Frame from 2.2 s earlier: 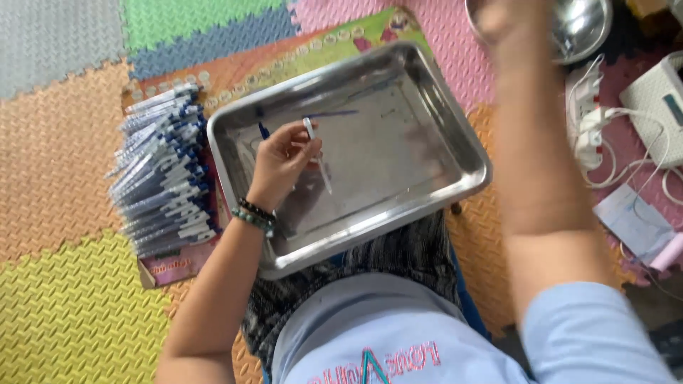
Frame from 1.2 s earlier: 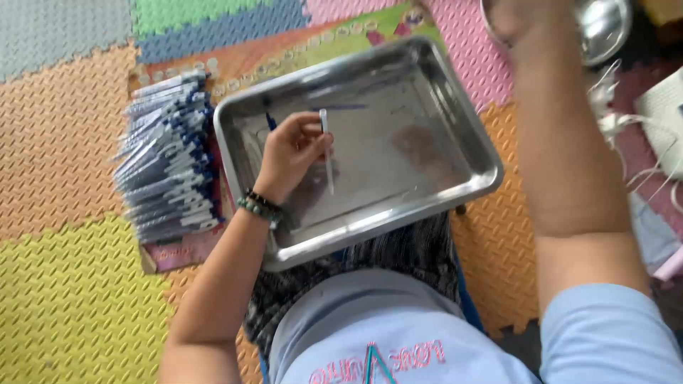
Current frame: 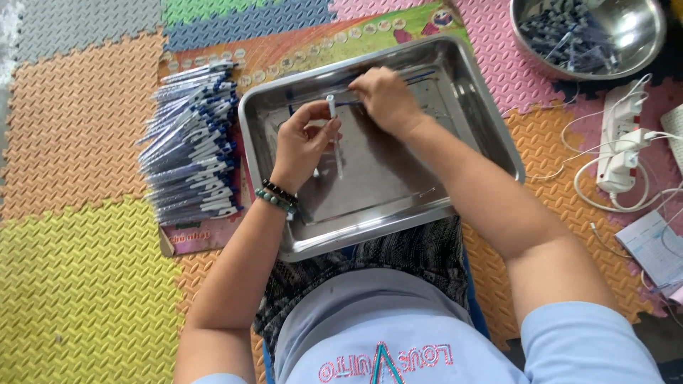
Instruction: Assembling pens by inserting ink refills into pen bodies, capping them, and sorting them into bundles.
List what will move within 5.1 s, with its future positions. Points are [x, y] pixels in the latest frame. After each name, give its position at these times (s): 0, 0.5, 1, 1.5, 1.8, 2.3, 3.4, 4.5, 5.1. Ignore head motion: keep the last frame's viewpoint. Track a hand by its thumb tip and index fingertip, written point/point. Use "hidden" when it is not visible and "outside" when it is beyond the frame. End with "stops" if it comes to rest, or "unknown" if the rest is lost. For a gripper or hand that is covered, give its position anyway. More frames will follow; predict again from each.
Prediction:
clear pen barrel with white top: [336, 137] [337, 143] [343, 146] [344, 146] [343, 147] [291, 112] [339, 135] stops
thin blue ink refill: [347, 103] [353, 89] [362, 66] [353, 78] [353, 81] hidden hidden hidden hidden
blue pen plunger: [291, 111] [291, 111] [291, 111] [291, 111] [291, 111] [291, 111] [341, 82] [351, 79] [344, 88]
left hand: [340, 123]/[334, 108] [340, 128]/[333, 101] [347, 134]/[345, 116] [348, 133]/[349, 116] [348, 134]/[349, 116] [276, 99]/[249, 69] [344, 120]/[342, 100] [345, 127]/[347, 103] [346, 129]/[348, 107]
right hand: [357, 92]/[352, 89] [361, 82]/[360, 69] [359, 62]/[369, 21] [349, 80]/[352, 38] [351, 82]/[350, 44] [374, 55]/[363, 45] [344, 97]/[336, 73] [343, 86]/[342, 67] [348, 78]/[337, 71]

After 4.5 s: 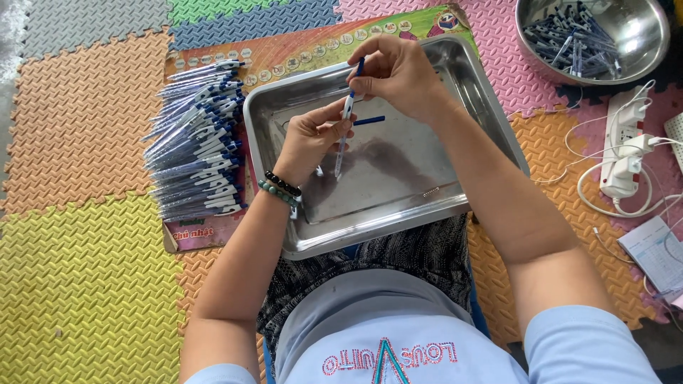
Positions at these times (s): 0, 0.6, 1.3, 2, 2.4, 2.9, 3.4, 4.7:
clear pen barrel with white top: [343, 137] [346, 136] [345, 136] [345, 139] [302, 112] [198, 84] [206, 80] hidden
clear pen barrel with white top: [302, 152] [302, 152] [302, 152] [302, 152] [302, 152] [302, 152] [302, 152] [353, 141]
small metal spring: [431, 192] [431, 192] [431, 192] [431, 192] [431, 192] [431, 192] [425, 193] [364, 97]
left hand: [350, 124]/[351, 100] [351, 126]/[352, 104] [348, 124]/[351, 104] [346, 125]/[354, 109] [303, 102]/[308, 83] [200, 95]/[208, 92] [205, 90]/[203, 81] [360, 130]/[358, 115]
right hand: [348, 83]/[348, 63] [353, 75]/[343, 68] [351, 92]/[347, 92] [354, 94]/[346, 94] [358, 85]/[352, 74] [372, 83]/[369, 76] [430, 191]/[423, 188] [361, 93]/[365, 84]

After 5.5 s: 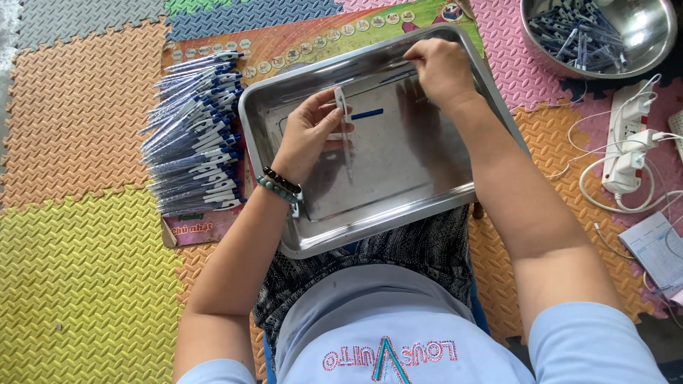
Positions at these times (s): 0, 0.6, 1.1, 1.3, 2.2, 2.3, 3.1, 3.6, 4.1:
clear pen barrel with white top: [345, 132] [341, 128] [320, 115] [335, 129] [351, 136] [352, 135] [350, 126] [351, 128] [333, 116]
thin blue ink refill: [399, 76] [391, 80] [368, 94] [359, 103] [394, 44] [388, 51] hidden hidden hidden
left hand: [341, 113]/[342, 93] [342, 113]/[341, 91] [327, 103]/[329, 81] [342, 120]/[349, 97] [358, 130]/[365, 104] [359, 130]/[364, 103] [348, 114]/[357, 90] [349, 116]/[357, 92] [330, 101]/[329, 73]
right hand: [409, 62]/[403, 58] [395, 82]/[393, 75] [378, 93]/[379, 92] [360, 104]/[356, 102] [389, 24]/[385, 24] [383, 33]/[379, 30] [354, 74]/[355, 72] [356, 76]/[353, 77] [364, 115]/[367, 111]

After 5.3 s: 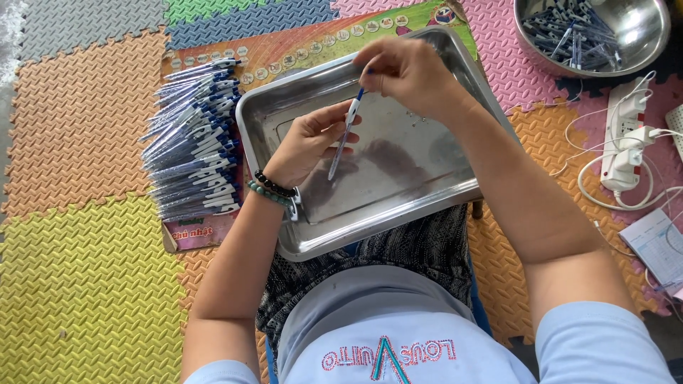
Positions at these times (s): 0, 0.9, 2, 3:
clear pen barrel with white top: [343, 140] [343, 137] [342, 143] [185, 97]
left hand: [345, 125]/[356, 104] [343, 125]/[353, 102] [343, 129]/[356, 108] [192, 100]/[202, 91]
right hand: [360, 86]/[355, 70] [352, 90]/[352, 94] [356, 95]/[356, 97] [474, 89]/[483, 78]

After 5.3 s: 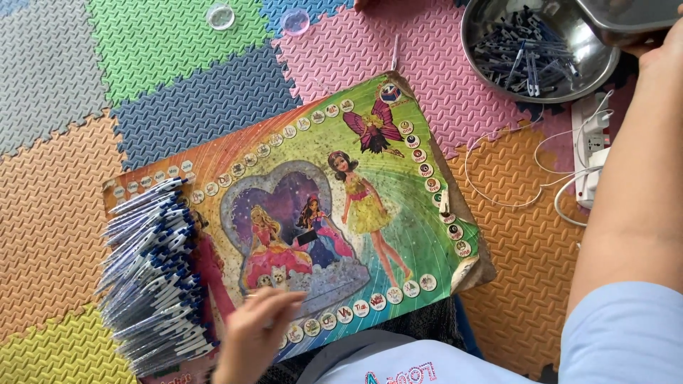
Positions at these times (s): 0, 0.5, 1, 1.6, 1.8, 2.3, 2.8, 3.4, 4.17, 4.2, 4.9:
rectangular steel tray: hidden hidden hidden [594, 10] [592, 12] [605, 2] outside outside outside outside hidden
left hand: [292, 307]/[298, 294] [302, 296]/[310, 285] [296, 291]/[304, 276] [294, 289]/[300, 275] [296, 288]/[302, 272] [306, 283]/[313, 268] [302, 283]/[309, 266] [314, 281]/[322, 265] [317, 278]/[321, 260] stops

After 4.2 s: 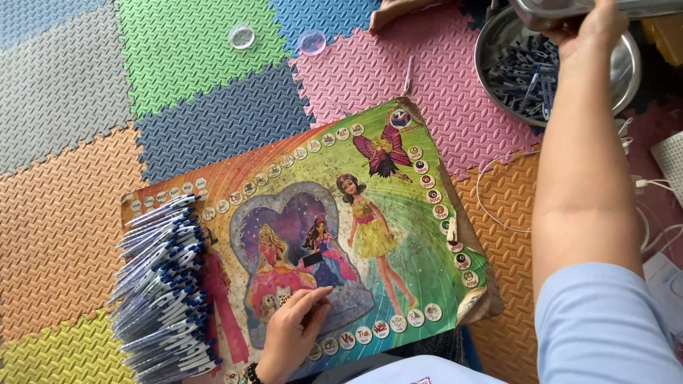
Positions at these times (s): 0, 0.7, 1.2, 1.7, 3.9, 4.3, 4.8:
red tray of pen parts: hidden hidden hidden hidden [452, 2] [391, 111] [352, 244]
left hand: [325, 306]/[330, 287] [328, 306]/[332, 287] [329, 304]/[334, 286] [335, 281]/[345, 267] [358, 89]/[355, 74] [286, 212]/[290, 207] [239, 341]/[251, 310]
right hand: outside [576, 39]/[572, 37] outside unknown

